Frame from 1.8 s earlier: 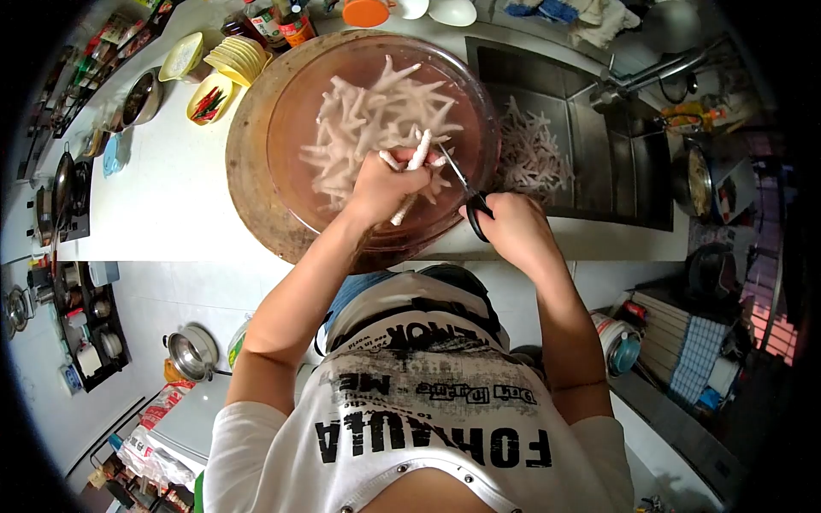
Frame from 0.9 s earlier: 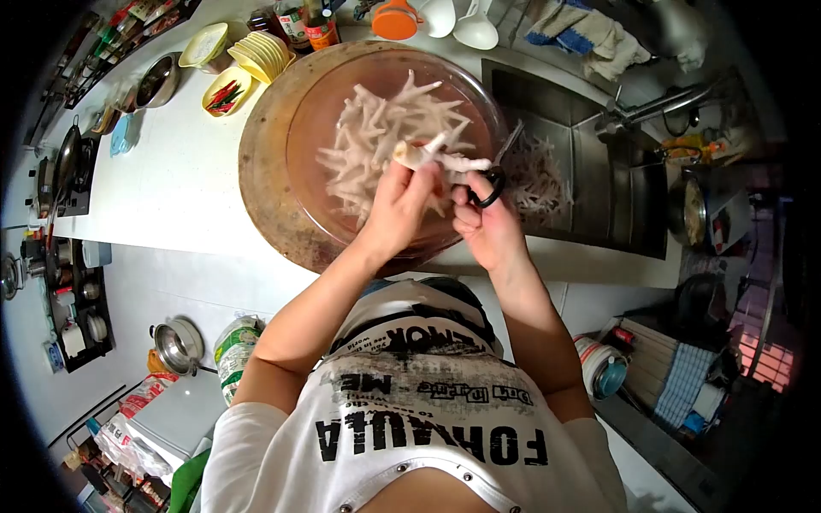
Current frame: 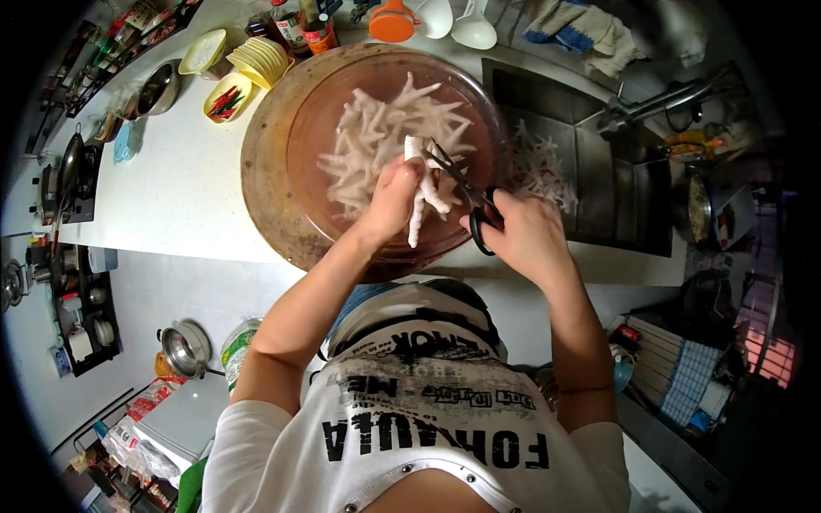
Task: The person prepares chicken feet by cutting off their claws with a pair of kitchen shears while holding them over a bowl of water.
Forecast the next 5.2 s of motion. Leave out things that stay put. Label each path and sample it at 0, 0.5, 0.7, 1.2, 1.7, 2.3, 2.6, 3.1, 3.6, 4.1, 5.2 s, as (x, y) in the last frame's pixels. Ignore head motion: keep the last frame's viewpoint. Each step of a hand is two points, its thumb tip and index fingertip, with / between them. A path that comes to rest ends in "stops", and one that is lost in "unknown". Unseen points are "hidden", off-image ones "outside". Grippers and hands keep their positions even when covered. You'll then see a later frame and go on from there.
black-handled kitchen shears: (467, 195) (475, 209) (483, 223) (596, 225) (542, 217) (463, 174) (455, 176) (458, 189) (476, 183) (474, 185) (478, 192)
pale raw chicken foot: (421, 183) (426, 186) (433, 189) (555, 177) hidden hidden hidden hidden hidden hidden hidden
pale raw chicken foot: hidden hidden hidden hidden (427, 99) (430, 146) (430, 158) (422, 164) (437, 179) (432, 161) (409, 153)
left hand: (420, 165)/(434, 176) (427, 163)/(438, 179) (438, 170)/(446, 188) (454, 139)/(456, 122) (427, 119)/(422, 102) (435, 157)/(428, 156) (433, 161)/(420, 164) (421, 179)/(417, 170) (446, 165)/(452, 174) (448, 158)/(454, 155) (427, 158)/(434, 149)
right hand: (472, 221)/(503, 218) (484, 232)/(502, 234) (483, 241)/(502, 252) (590, 231)/(575, 253) (525, 238)/(520, 254) (448, 203)/(483, 198) (445, 205)/(479, 200) (460, 213)/(478, 216) (460, 205)/(478, 214) (463, 211)/(487, 214) (464, 213)/(479, 226)

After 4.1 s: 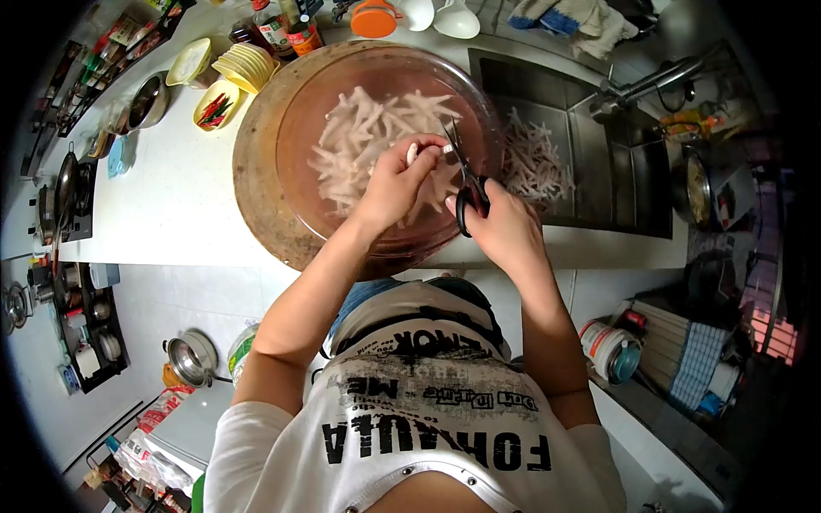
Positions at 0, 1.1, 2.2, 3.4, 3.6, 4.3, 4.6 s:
black-handled kitchen shears: (466, 174) (470, 181) (469, 188) (454, 194) (457, 199) (501, 192) (606, 193)
pale raw chicken foot: (421, 153) (398, 146) (401, 167) (410, 140) (413, 143) (431, 129) (561, 184)
left hand: (436, 149)/(443, 145) (415, 150)/(423, 141) (399, 136)/(411, 150) (418, 149)/(429, 171) (416, 148)/(427, 173) (445, 136)/(454, 157) (428, 166)/(438, 140)
right hand: (455, 202)/(481, 204) (456, 204)/(473, 217) (458, 213)/(479, 227) (448, 226)/(476, 219) (455, 228)/(474, 223) (489, 206)/(491, 227) (601, 201)/(579, 219)

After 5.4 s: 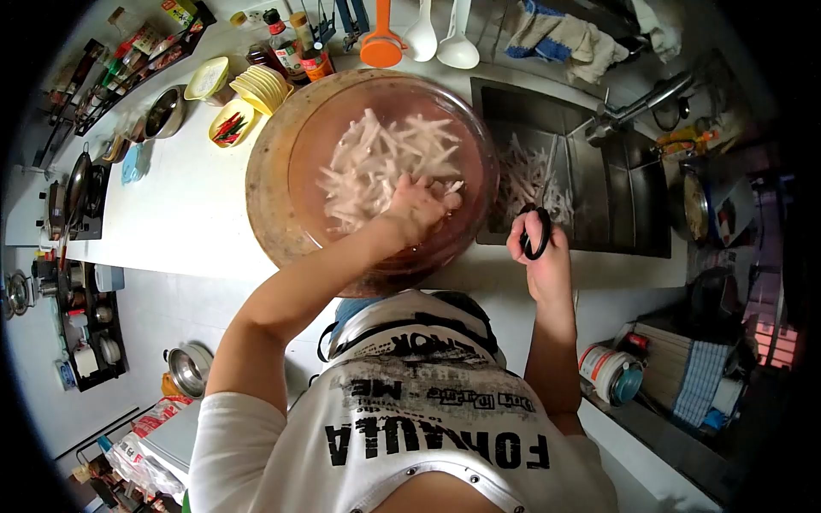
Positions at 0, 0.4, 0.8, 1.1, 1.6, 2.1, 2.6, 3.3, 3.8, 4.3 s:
black-handled kitchen shears: (541, 200) (489, 179) (478, 174) (478, 191) (457, 203) (458, 221) (464, 203) (466, 218) (462, 224) (459, 225)
pale raw chicken foot: (448, 191) (450, 189) (449, 173) (421, 165) (420, 183) (420, 181) (418, 180) (416, 183) (404, 173) (411, 181)
left hand: (434, 218)/(452, 198) (449, 203)/(457, 150) (461, 203)/(465, 177) (422, 171)/(414, 152) (430, 193)/(421, 180) (429, 190)/(422, 190) (442, 181)/(436, 173) (436, 182)/(437, 181) (427, 178)/(423, 170) (435, 183)/(430, 186)
right hand: (529, 211)/(516, 235) (465, 201)/(461, 206) (466, 184)/(449, 194) (462, 210)/(477, 215) (449, 234)/(478, 227) (452, 236)/(468, 245) (457, 231)/(483, 237) (461, 239)/(477, 246) (452, 246)/(476, 251) (451, 254)/(479, 251)

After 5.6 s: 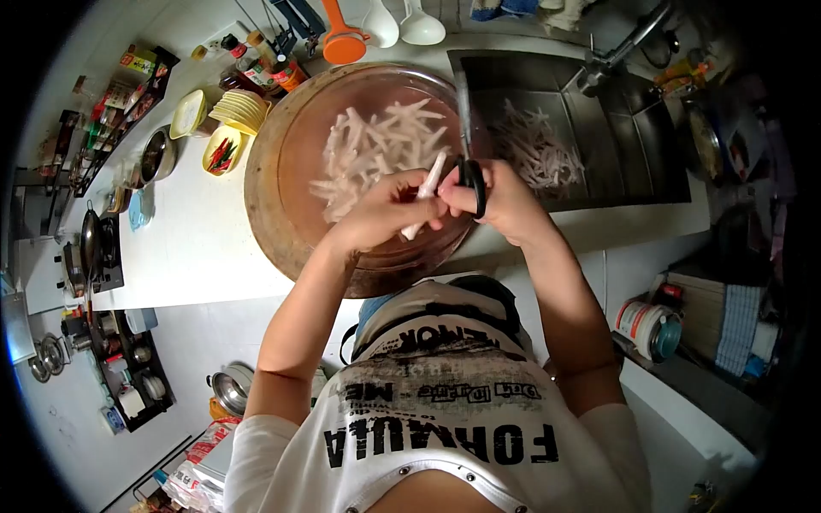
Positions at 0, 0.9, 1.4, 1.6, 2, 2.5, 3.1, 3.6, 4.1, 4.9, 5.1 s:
black-handled kitchen shears: (467, 149) (469, 202) (465, 203) (467, 208) (515, 188) (578, 181) (490, 187) (457, 194) (456, 203) stops
pale raw chicken foot: (426, 195) (418, 173) (420, 174) (413, 176) (434, 149) hidden hidden hidden hidden hidden hidden
pale raw chicken foot: hidden hidden hidden hidden hidden hidden (412, 169) (424, 181) (428, 194) (417, 189) (417, 194)
left hand: (443, 207)/(446, 191) (435, 189)/(430, 186) (438, 195)/(435, 190) (434, 196)/(430, 191) (452, 166)/(434, 146) (388, 198)/(400, 187) (426, 195)/(429, 180) (419, 185)/(417, 179) (420, 200)/(419, 185) (425, 187)/(432, 178) (424, 203)/(427, 184)
right hand: (444, 197)/(444, 194) (469, 227)/(500, 215) (473, 232)/(498, 219) (479, 233)/(496, 224) (506, 208)/(517, 223) (562, 195)/(556, 218) (478, 211)/(492, 218) (456, 218)/(492, 210) (460, 230)/(486, 224) (449, 222)/(487, 221) (456, 226)/(487, 221)

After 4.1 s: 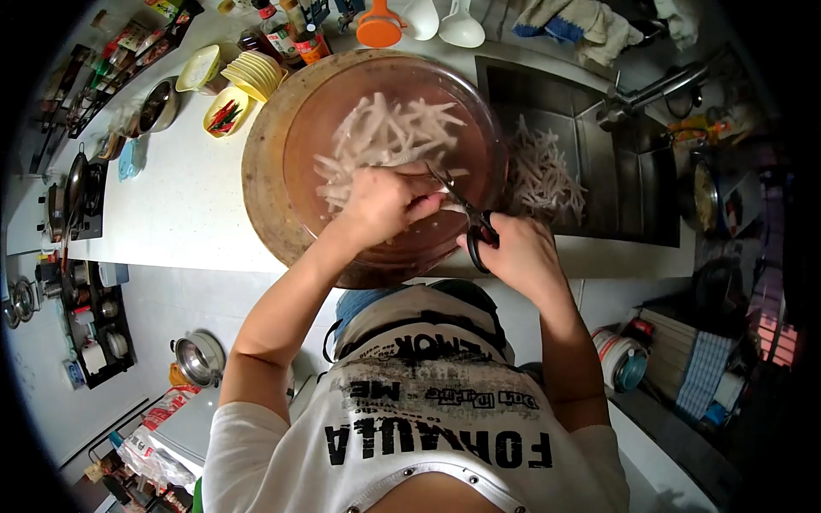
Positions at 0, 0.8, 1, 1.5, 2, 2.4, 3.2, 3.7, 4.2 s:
black-handled kitchen shears: (468, 213) (473, 206) (472, 212) (479, 222) (471, 209) (479, 220) (460, 215) (463, 213) (502, 207)
pale raw chicken foot: (443, 199) (432, 191) (432, 196) (422, 189) (422, 178) (421, 180) (414, 196) (417, 195) (435, 173)
left hand: (434, 203)/(435, 188) (442, 191)/(448, 183) (438, 207)/(443, 188) (425, 203)/(421, 194) (441, 189)/(439, 184) (432, 194)/(435, 176) (422, 202)/(417, 150) (429, 200)/(427, 158) (436, 181)/(436, 149)
right hand: (468, 240)/(493, 239) (459, 231)/(493, 236) (465, 236)/(494, 236) (471, 241)/(494, 248) (460, 237)/(488, 241) (475, 241)/(494, 247) (452, 247)/(482, 239) (459, 246)/(489, 241) (493, 231)/(504, 243)

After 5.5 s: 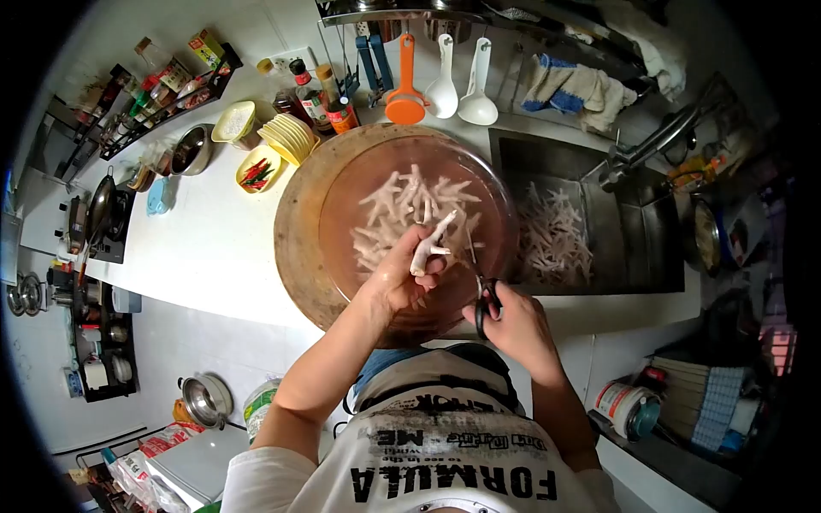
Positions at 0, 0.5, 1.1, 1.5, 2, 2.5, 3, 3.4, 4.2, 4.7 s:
black-handled kitchen shears: (480, 282) (473, 279) (477, 283) (485, 278) (478, 305) (491, 287) (491, 291) (494, 297) (481, 281) (504, 276)
pale raw chicken foot: (428, 245) (440, 251) (430, 256) (434, 258) (434, 269) (443, 270) (449, 276) (448, 273) (460, 271) (465, 256)
left hand: (428, 232)/(439, 240) (434, 231)/(447, 251) (427, 237)/(440, 255) (445, 255)/(446, 257) (437, 269)/(441, 269) (451, 273)/(453, 276) (455, 278)/(458, 276) (453, 277)/(454, 274) (454, 269)/(456, 266) (460, 262)/(459, 255)
right hand: (469, 312)/(493, 306) (467, 304)/(495, 296) (472, 305)/(494, 304) (480, 301)/(505, 298) (487, 327)/(499, 326) (482, 312)/(509, 312) (485, 318)/(508, 308) (494, 314)/(513, 321) (477, 304)/(504, 305) (497, 295)/(515, 301)

